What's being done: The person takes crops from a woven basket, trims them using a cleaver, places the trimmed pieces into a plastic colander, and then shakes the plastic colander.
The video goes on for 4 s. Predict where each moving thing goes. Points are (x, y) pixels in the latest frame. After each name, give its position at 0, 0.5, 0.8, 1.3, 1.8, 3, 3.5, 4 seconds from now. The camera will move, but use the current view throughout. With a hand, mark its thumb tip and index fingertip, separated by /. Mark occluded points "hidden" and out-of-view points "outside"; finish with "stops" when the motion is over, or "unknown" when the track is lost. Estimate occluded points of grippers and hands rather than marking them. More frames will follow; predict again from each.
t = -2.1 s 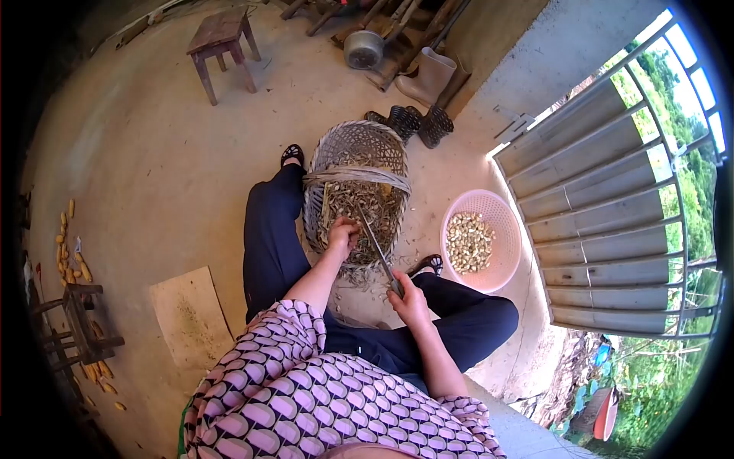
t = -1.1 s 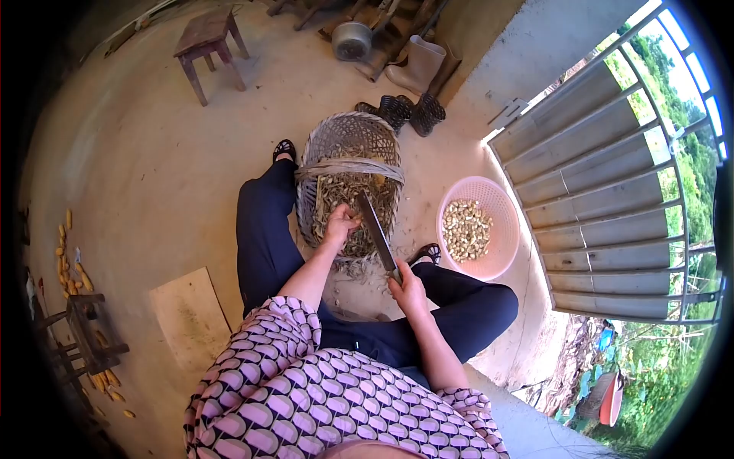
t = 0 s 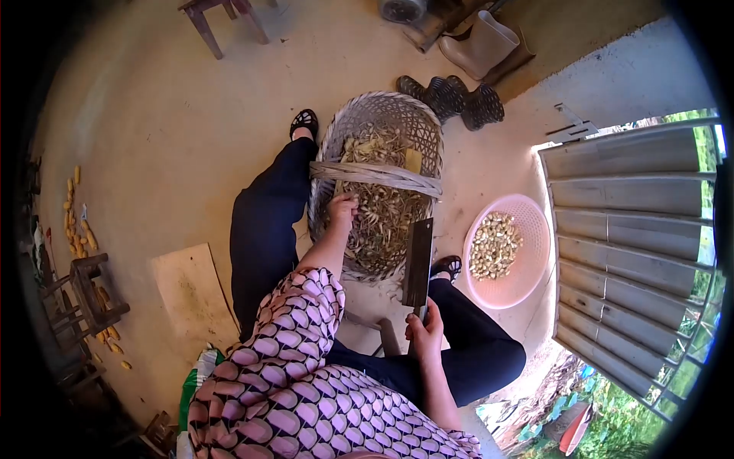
dark metal cleaver: (417, 270) (413, 262) (418, 265) (429, 288) (374, 298) (376, 294) (404, 289) (408, 280)
small bulb with dry stem: hidden hidden (359, 217) (373, 243) (353, 239) (349, 232) (384, 254) (368, 248)
left hand: (356, 200)/(355, 194) (352, 215)/(348, 206) (360, 219)/(358, 212) (377, 248)/(379, 241) (363, 243)/(368, 244) (354, 231)/(361, 234) (385, 259)/(386, 252) (371, 244)/(371, 244)
right hand: (411, 317)/(420, 299) (411, 311)/(416, 295) (412, 315)/(418, 296) (415, 334)/(427, 315) (394, 346)/(399, 329) (398, 344)/(399, 328) (408, 332)/(415, 313) (404, 333)/(418, 311)

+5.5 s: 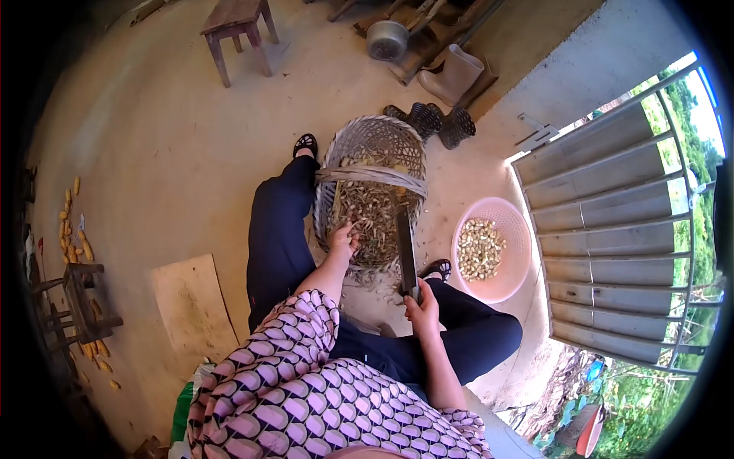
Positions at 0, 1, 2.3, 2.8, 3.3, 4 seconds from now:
dark metal cleaver: (407, 254) (406, 249) (380, 262) (418, 262) (416, 251) (439, 253)
small bulb with dry stem: hidden (355, 220) (357, 227) (400, 239) (400, 257) (416, 289)
left hand: (348, 220)/(350, 225) (357, 218)/(357, 216) (362, 235)/(362, 233) (399, 243)/(397, 239) (399, 259)/(401, 253) (412, 293)/(418, 286)
right hand: (407, 299)/(414, 281) (408, 289)/(413, 272) (399, 312)/(403, 291) (415, 296)/(425, 279) (408, 296)/(423, 277) (424, 291)/(437, 275)

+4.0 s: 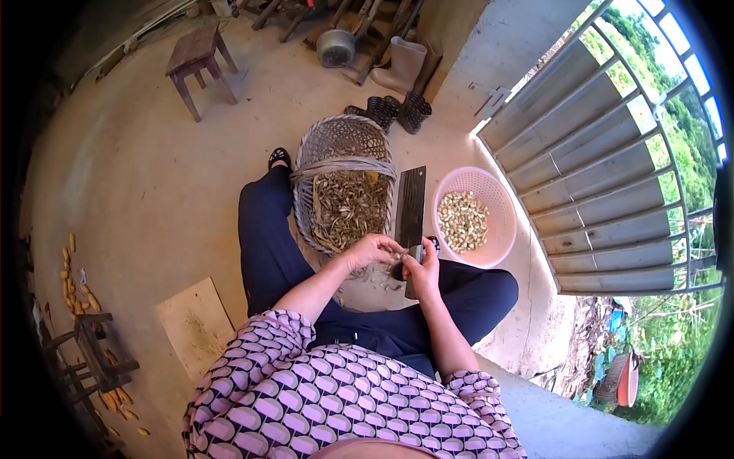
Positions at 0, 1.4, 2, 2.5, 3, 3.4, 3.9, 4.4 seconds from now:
dark metal cleaver: (411, 217) (447, 239) (445, 236) (421, 229) (383, 240) (376, 247) (421, 242) (418, 231)
small bulb with dry stem: hidden hidden hidden (399, 270) (354, 228) (352, 224) (377, 245) (394, 276)
left hand: (394, 260)/(399, 253) (419, 236)/(419, 232) (420, 242)/(415, 239) (399, 257)/(401, 257) (357, 221)/(355, 220) (354, 219)/(352, 221) (379, 236)/(390, 234) (405, 265)/(409, 266)
right hand: (405, 256)/(415, 239) (431, 265)/(447, 260) (433, 264)/(446, 256) (412, 271)/(423, 254) (396, 287)/(401, 268) (392, 288)/(395, 269) (413, 274)/(422, 262) (407, 270)/(420, 254)

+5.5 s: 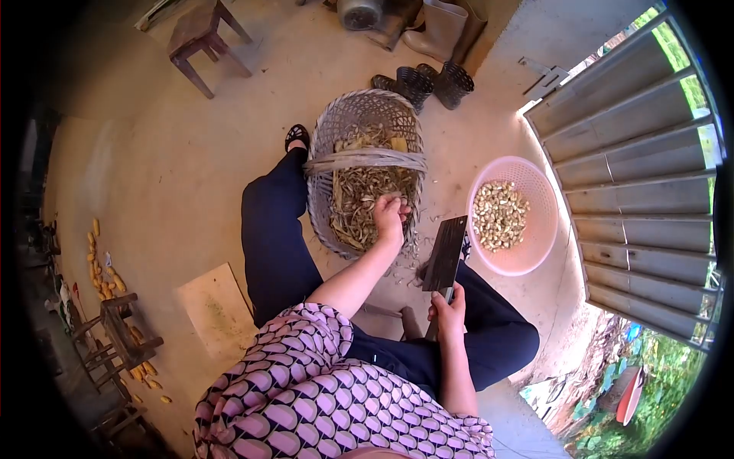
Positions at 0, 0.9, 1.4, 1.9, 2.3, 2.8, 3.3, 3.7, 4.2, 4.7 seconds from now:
dark metal cleaver: (444, 262) (423, 235) (426, 247) (421, 243) (431, 255) (419, 254) (381, 267) (400, 256) (428, 253) (395, 258)
small bulb with dry stem: hidden hidden hidden hidden (365, 214) (371, 222) (360, 232) (382, 234) (388, 240) (374, 237)
left hand: (397, 199)/(397, 196) (361, 239)/(364, 235) (385, 209)/(395, 200) (357, 235)/(354, 227) (369, 217)/(364, 210) (372, 224)/(374, 217) (368, 227)/(369, 221) (386, 236)/(384, 233) (386, 234)/(393, 228) (375, 223)/(373, 228)
right hand: (434, 294)/(445, 283) (419, 271)/(428, 261) (421, 278)/(431, 270) (417, 276)/(427, 264) (423, 285)/(434, 273) (415, 305)/(428, 285) (404, 314)/(407, 297) (414, 306)/(421, 288) (422, 299)/(432, 283) (405, 310)/(414, 290)

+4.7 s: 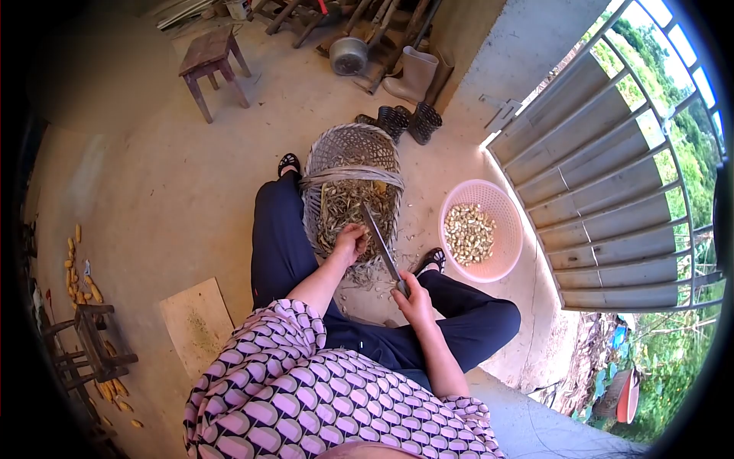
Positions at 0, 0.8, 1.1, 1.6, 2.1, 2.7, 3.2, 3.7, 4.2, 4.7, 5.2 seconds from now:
dark metal cleaver: (383, 247) (414, 246) (422, 243) (420, 245) (411, 245) (412, 236) (398, 239) (373, 245) (373, 244) (408, 241) (401, 243)
small bulb with dry stem: (362, 238) (390, 242) (405, 269) (372, 231) hidden hidden hidden hidden hidden hidden hidden
small bulb with dry stem: hidden hidden hidden hidden hidden (361, 214) (371, 228) (356, 232) (353, 231) (384, 236) (371, 230)
left hand: (363, 225)/(361, 230) (388, 243)/(390, 240) (403, 270)/(406, 263) (366, 224)/(373, 227) (341, 200)/(339, 199) (361, 213)/(362, 213) (373, 233)/(370, 225) (363, 233)/(362, 227) (360, 233)/(357, 227) (382, 235)/(382, 233) (368, 227)/(367, 222)
right hand: (394, 293)/(400, 274) (408, 282)/(417, 267) (411, 272)/(421, 261) (410, 278)/(421, 266) (405, 273)/(414, 265) (407, 267)/(416, 256) (400, 287)/(408, 268) (394, 293)/(396, 272) (394, 293)/(396, 273) (405, 282)/(413, 266) (401, 285)/(409, 266)

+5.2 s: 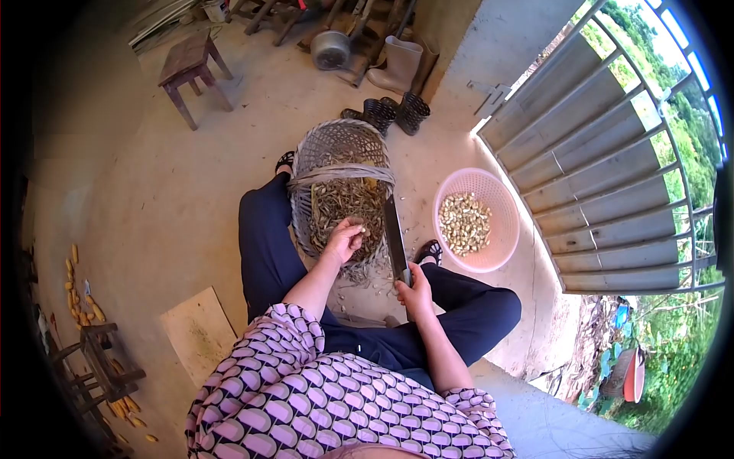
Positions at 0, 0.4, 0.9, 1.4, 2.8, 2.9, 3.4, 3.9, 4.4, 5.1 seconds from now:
dark metal cleaver: (395, 241) (391, 244) (395, 246) (394, 246) (383, 251) (389, 244) (408, 238) (412, 247) (396, 233) (393, 242)
small bulb with dry stem: (362, 229) (365, 239) (370, 243) (368, 251) (368, 239) (374, 238) (394, 280) (378, 263) hidden hidden
left hand: (359, 227)/(359, 222) (363, 235)/(368, 232) (370, 238)/(371, 235) (370, 241)/(367, 243) (368, 234)/(365, 232) (373, 235)/(372, 230) (394, 281)/(412, 252) (379, 258)/(392, 253) (398, 246)/(412, 238) (364, 194)/(363, 187)

